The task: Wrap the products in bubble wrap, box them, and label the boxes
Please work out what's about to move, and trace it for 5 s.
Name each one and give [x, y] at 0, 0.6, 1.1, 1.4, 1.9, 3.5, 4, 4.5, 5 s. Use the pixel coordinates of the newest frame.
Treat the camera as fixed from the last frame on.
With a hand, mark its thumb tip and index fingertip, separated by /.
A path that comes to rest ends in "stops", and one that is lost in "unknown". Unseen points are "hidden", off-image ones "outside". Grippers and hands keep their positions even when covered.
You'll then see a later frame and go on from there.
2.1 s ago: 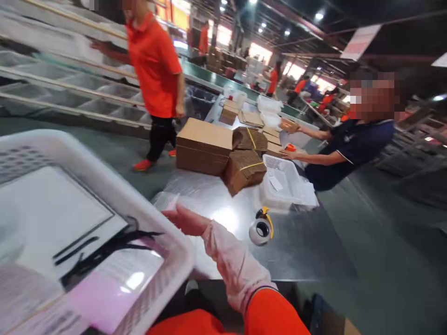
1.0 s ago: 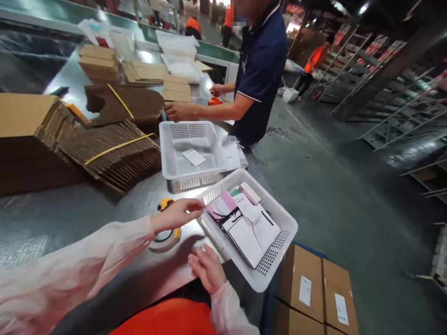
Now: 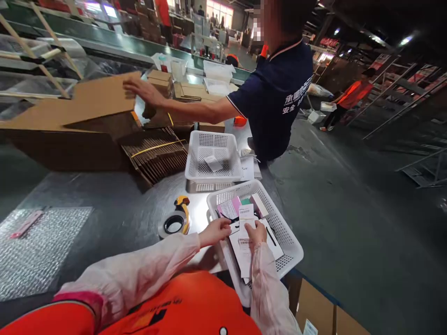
white shipping label: [246, 233] [215, 212] [181, 219] [166, 225] [133, 223] [125, 222] stops
pink perfume box: [229, 208] [229, 208] [229, 208] [229, 208] [229, 208] [229, 208] [227, 208] [218, 211] [204, 216]
left hand: [235, 231]/[232, 224] [218, 193]/[220, 195] [175, 201]/[178, 183] [171, 207]/[182, 211] [132, 199]/[140, 202] unknown
right hand: [247, 223]/[250, 222] [217, 224]/[217, 222] [190, 225]/[199, 212] [191, 199]/[197, 197] [138, 246]/[148, 235] [251, 223]/[253, 221] [231, 205]/[237, 203] unknown

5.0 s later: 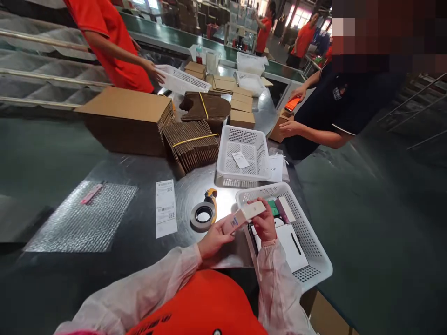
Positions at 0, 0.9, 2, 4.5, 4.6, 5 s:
pink perfume box: [242, 217] [243, 241] [234, 221] [213, 236] [215, 240] [226, 235]
left hand: [238, 237]/[240, 215] [232, 248]/[225, 224] [228, 246]/[224, 211] [159, 235]/[162, 228] stops
right hand: [252, 216]/[258, 197] [249, 208]/[249, 216] [240, 206]/[229, 211] [216, 224]/[219, 224] [215, 229]/[225, 221] [227, 228]/[239, 220]

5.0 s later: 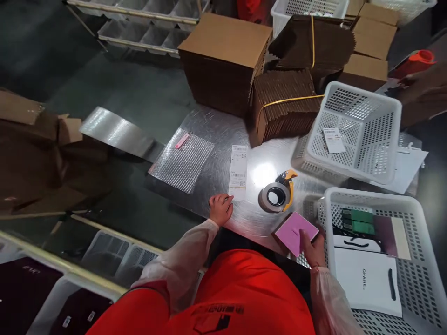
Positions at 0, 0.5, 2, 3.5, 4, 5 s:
small green box: [362, 228] [362, 228] [337, 229] [325, 225] [313, 224] [295, 240]
right hand: [301, 230]/[313, 224] [321, 244]/[323, 236] [335, 232]/[342, 221] [314, 228]/[320, 217] [307, 232]/[313, 224] [360, 269]/[349, 242]

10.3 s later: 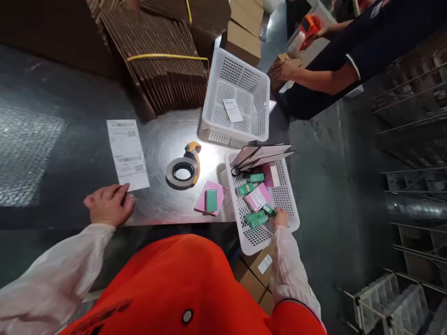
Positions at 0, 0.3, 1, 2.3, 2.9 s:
white plastic basket of products: [263, 198] [263, 198] [263, 198] [273, 182] [276, 182]
small green box: [269, 210] [268, 210] [268, 210] [275, 200] [275, 200]
left hand: [130, 195]/[126, 186] [130, 195]/[127, 186] [129, 195]/[126, 186] [129, 194]/[129, 185] [153, 185]/[150, 172]
right hand: [273, 217]/[273, 208] [270, 216]/[270, 210] [273, 216]/[272, 210] [237, 193]/[240, 187] [211, 207]/[217, 195]

